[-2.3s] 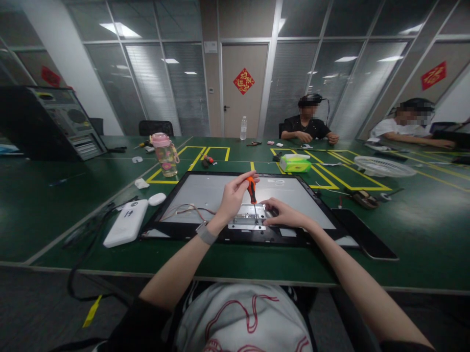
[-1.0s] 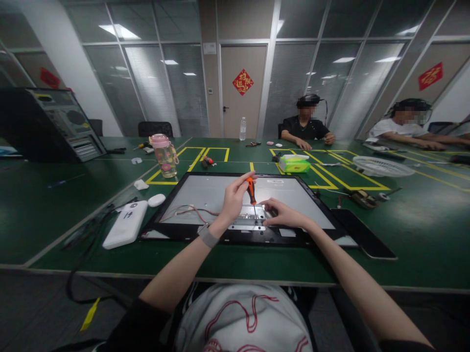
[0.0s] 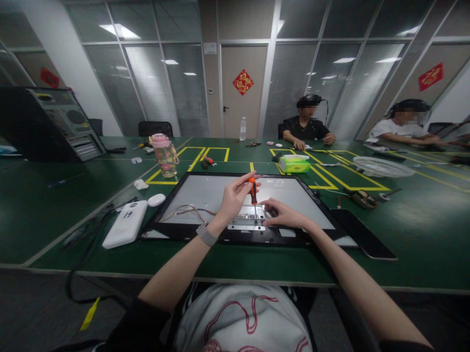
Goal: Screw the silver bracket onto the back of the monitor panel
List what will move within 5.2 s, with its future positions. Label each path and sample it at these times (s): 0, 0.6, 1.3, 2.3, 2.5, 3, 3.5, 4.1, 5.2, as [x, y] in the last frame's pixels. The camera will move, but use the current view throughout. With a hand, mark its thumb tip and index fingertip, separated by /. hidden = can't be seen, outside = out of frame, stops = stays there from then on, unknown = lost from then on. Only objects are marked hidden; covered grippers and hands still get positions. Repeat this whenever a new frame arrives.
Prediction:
left hand: [255, 183]/[258, 174] [258, 186]/[255, 178] [254, 184]/[255, 179] [254, 183]/[256, 181] [248, 179]/[256, 176] [251, 182]/[258, 174] [253, 182]/[258, 174] [245, 179]/[254, 173] [249, 181]/[255, 173]

